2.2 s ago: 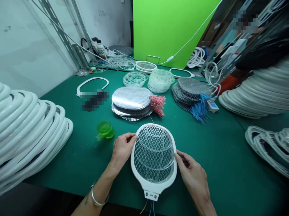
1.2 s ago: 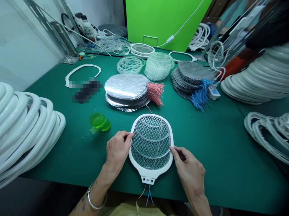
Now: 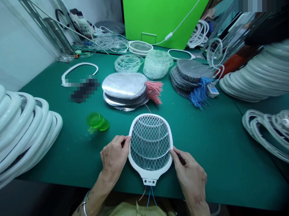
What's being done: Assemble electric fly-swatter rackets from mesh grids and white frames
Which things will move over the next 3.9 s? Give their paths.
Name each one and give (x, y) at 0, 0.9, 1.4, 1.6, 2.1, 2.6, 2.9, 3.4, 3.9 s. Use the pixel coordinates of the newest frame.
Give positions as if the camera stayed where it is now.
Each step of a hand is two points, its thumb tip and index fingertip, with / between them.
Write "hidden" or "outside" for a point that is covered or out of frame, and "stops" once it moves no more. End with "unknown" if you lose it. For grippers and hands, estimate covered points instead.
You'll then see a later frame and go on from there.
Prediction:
green plastic squeeze bottle: (97, 123) (97, 123) (97, 123) (97, 123) (100, 121) (133, 177) (126, 133) (152, 109) (164, 117)
left hand: (128, 138)/(128, 141) (129, 139)/(135, 126) (138, 165)/(137, 127) (138, 170)/(136, 131) (111, 126)/(97, 112) (143, 187)/(139, 164) (136, 140)/(129, 124) (160, 116)/(153, 100) (177, 121)/(167, 105)
right hand: (173, 150)/(172, 149) (171, 152)/(170, 136) (156, 173)/(168, 136) (158, 174)/(168, 138) (155, 176)/(169, 139) (154, 178)/(169, 139) (154, 179)/(167, 139) (156, 177)/(167, 139) (162, 170)/(168, 138)

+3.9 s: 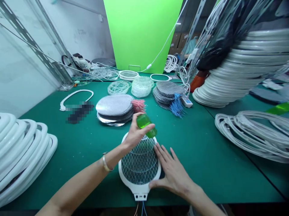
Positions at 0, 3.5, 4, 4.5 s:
green plastic squeeze bottle: (146, 125) (82, 128) hidden hidden
left hand: (154, 127)/(146, 116) (75, 121)/(82, 115) unknown

